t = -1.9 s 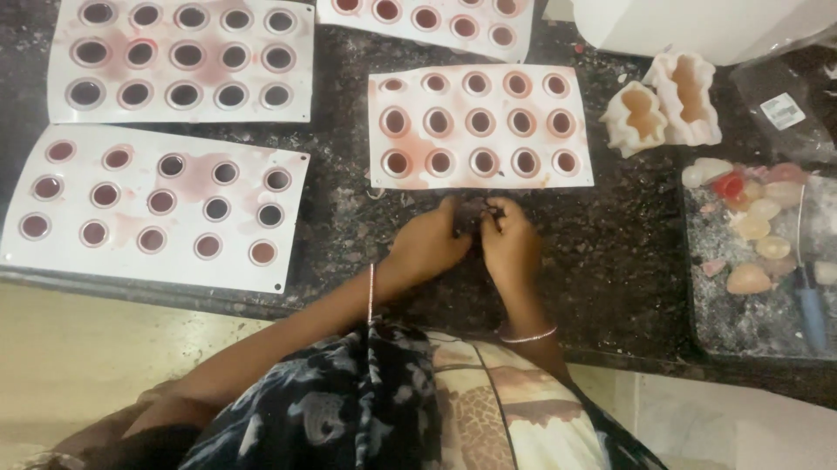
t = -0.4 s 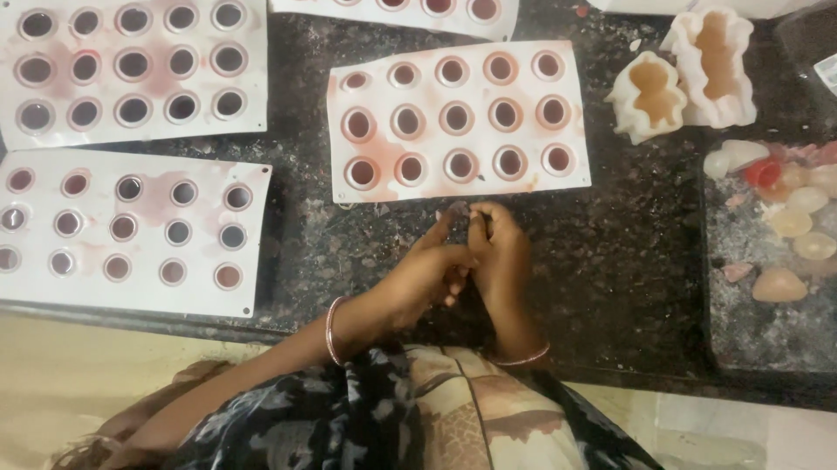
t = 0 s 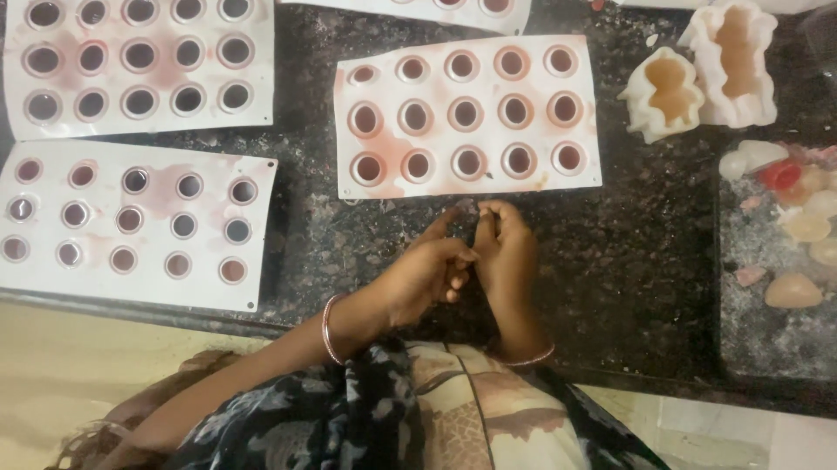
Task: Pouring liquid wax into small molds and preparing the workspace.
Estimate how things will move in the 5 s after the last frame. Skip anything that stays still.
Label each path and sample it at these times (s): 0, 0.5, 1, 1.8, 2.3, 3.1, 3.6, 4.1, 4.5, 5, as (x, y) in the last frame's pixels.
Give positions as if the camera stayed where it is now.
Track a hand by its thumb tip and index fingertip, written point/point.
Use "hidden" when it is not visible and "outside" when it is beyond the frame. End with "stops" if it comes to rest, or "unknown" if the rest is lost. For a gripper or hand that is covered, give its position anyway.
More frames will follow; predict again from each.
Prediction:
left hand: (469, 254)/(464, 209) (458, 247)/(460, 209) (454, 247)/(459, 210) (450, 253)/(455, 236) (391, 279)/(402, 264) (351, 326)/(361, 311) (293, 306)/(306, 292) (314, 296)/(326, 293) (344, 274)/(348, 266) (314, 306)/(321, 302)
right hand: (485, 212)/(482, 207) (484, 211)/(481, 206) (483, 213)/(481, 205) (468, 216)/(475, 207) (461, 215)/(472, 205) (461, 222)/(485, 216) (456, 203)/(476, 201) (537, 225)/(536, 220) outside (397, 256)/(445, 209)

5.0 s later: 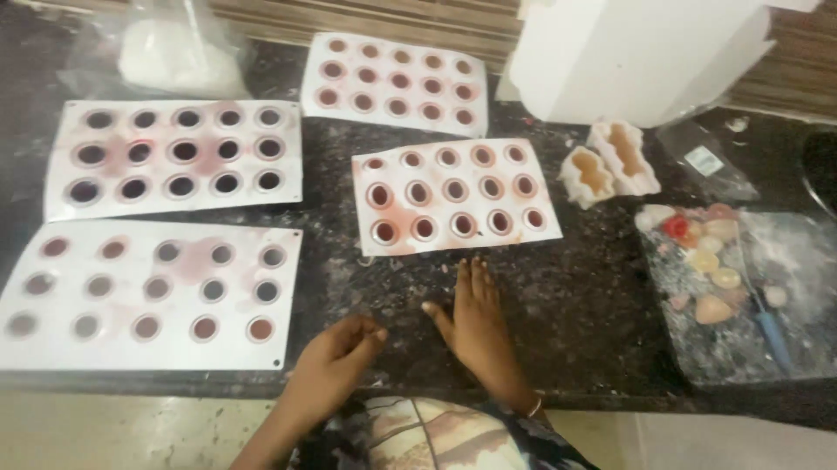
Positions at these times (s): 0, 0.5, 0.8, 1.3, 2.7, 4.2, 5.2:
left hand: (380, 337)/(378, 340) (357, 349)/(356, 353) (359, 355)/(358, 357) (355, 359)/(356, 359) (417, 340)/(405, 348) (397, 243)/(392, 243) (386, 254)/(383, 253)
right hand: (431, 302)/(468, 260) (442, 266)/(469, 236) (431, 281)/(454, 244) (447, 288)/(439, 274) (505, 263)/(515, 236) (454, 280)/(453, 276) (454, 281)/(449, 280)

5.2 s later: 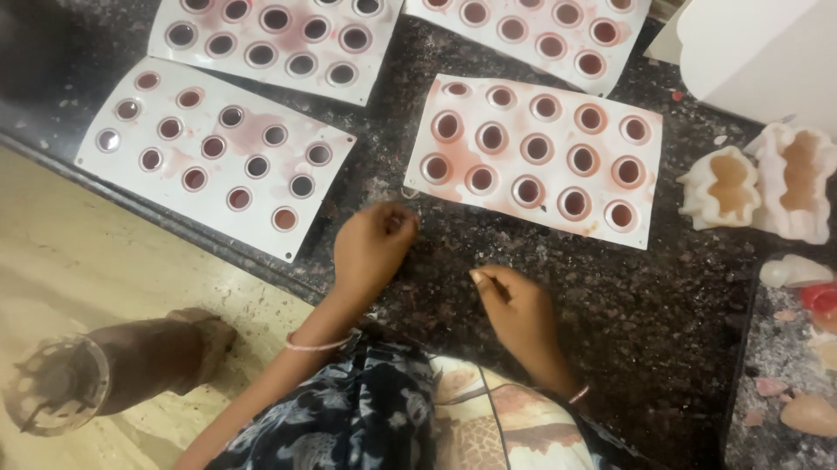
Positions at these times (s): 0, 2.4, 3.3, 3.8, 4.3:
white silicone mold with red and dark wax cavities: (213, 150) (213, 150) (232, 137) (227, 130) (217, 126)
left hand: (416, 223)/(417, 220) (60, 106)/(27, 85) (141, 55)/(155, 70) (151, 48)/(164, 53) (145, 54)/(157, 59)
right hand: (479, 278)/(478, 272) (531, 226)/(549, 227) (383, 150)/(382, 149) (376, 136)/(379, 136) (376, 116)/(378, 116)

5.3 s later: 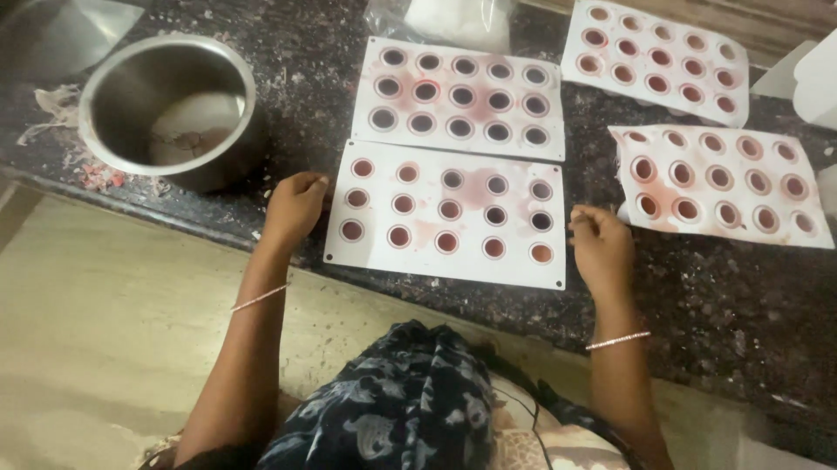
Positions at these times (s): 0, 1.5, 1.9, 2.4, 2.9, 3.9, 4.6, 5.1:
white silicone mold with orange wax stains: (717, 179) (717, 179) (717, 179) (717, 179) (717, 179) (717, 179) (724, 169) (738, 169)
left hand: (325, 180)/(329, 182) (331, 223)/(317, 211) (553, 345)/(564, 303) (572, 355)/(582, 315) (594, 314)/(566, 320) (626, 186)/(617, 177) (618, 196)/(611, 204) (624, 192)/(617, 203)
right hand: (576, 217)/(573, 212) (592, 286)/(592, 289) (559, 297)/(515, 282) (804, 330)/(771, 317) (734, 320)/(742, 317) outside (831, 225)/(822, 219) outside/(835, 221)

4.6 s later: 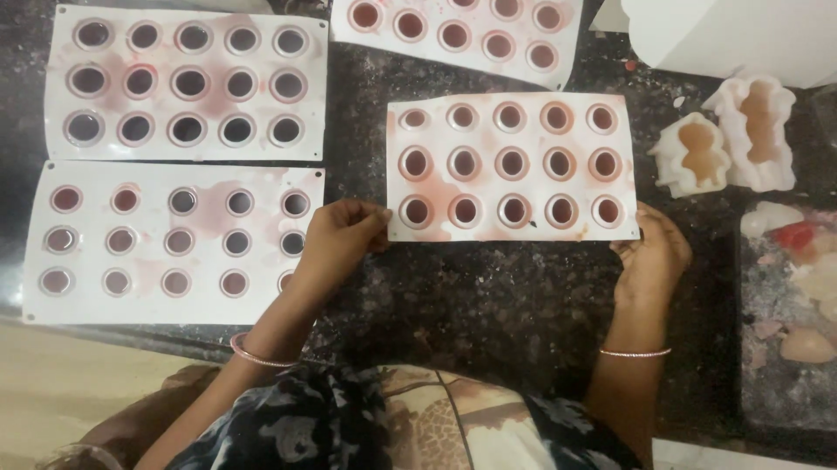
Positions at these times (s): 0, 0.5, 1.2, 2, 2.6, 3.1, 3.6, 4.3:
left hand: (383, 211)/(385, 217) (388, 208)/(390, 217) (386, 207)/(388, 213) (361, 230)/(353, 214) (400, 279)/(394, 268) (425, 287)/(422, 279) (425, 295)/(422, 285) (437, 291)/(434, 283)
right hand: (643, 214)/(637, 206) (652, 218)/(646, 211) (652, 219)/(647, 211) (678, 199)/(674, 198) (679, 203)/(667, 203) (668, 177)/(711, 177) (675, 185)/(691, 189) (686, 181)/(687, 187)

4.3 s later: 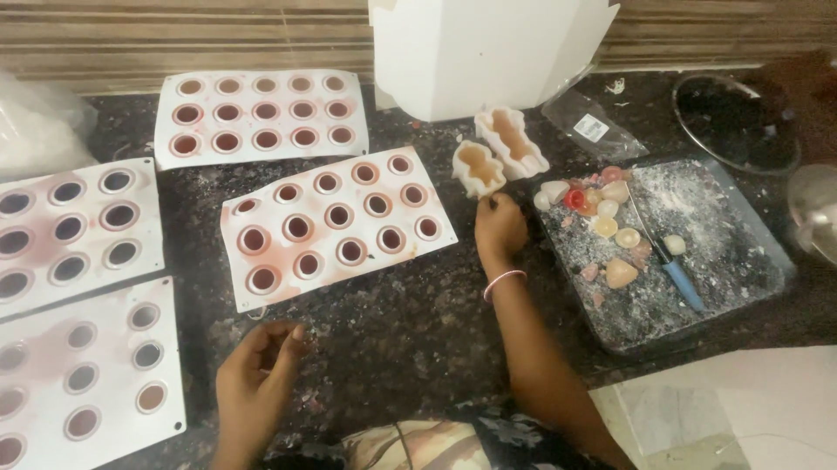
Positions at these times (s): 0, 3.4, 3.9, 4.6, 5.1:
right hand: (483, 195)/(490, 201) (465, 265)/(466, 270) (458, 269)/(459, 275) (440, 355)/(447, 352) (436, 361)/(445, 378)

